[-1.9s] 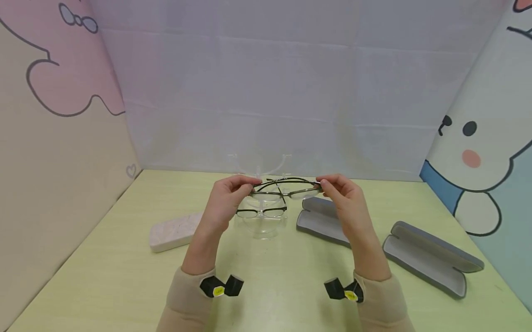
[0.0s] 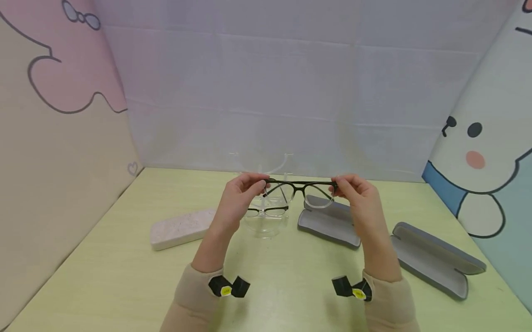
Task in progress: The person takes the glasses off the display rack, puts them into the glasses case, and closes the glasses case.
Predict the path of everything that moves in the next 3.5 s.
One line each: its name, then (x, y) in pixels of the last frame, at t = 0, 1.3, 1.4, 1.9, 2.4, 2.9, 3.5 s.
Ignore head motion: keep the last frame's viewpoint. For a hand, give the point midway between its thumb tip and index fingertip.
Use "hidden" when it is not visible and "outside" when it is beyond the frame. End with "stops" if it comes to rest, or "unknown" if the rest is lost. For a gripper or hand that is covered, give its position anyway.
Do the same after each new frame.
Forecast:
black glasses with rounded lenses: (299, 189) (329, 206) (330, 207) (336, 213) (337, 217) (335, 220) (334, 222)
left hand: (265, 182) (298, 192) (300, 194) (306, 200) (308, 206) (308, 207) (308, 213)
right hand: (332, 180) (360, 205) (362, 206) (367, 211) (368, 215) (364, 221) (361, 227)

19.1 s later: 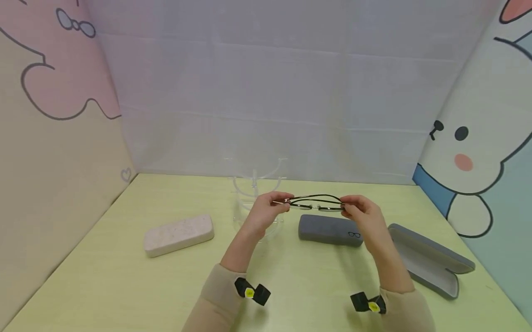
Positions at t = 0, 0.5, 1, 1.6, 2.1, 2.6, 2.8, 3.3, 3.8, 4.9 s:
black half-rim rectangular glasses: hidden (326, 214) (343, 227) (364, 236) (375, 240) (388, 244) (394, 246) (407, 253) (414, 255) (420, 261)

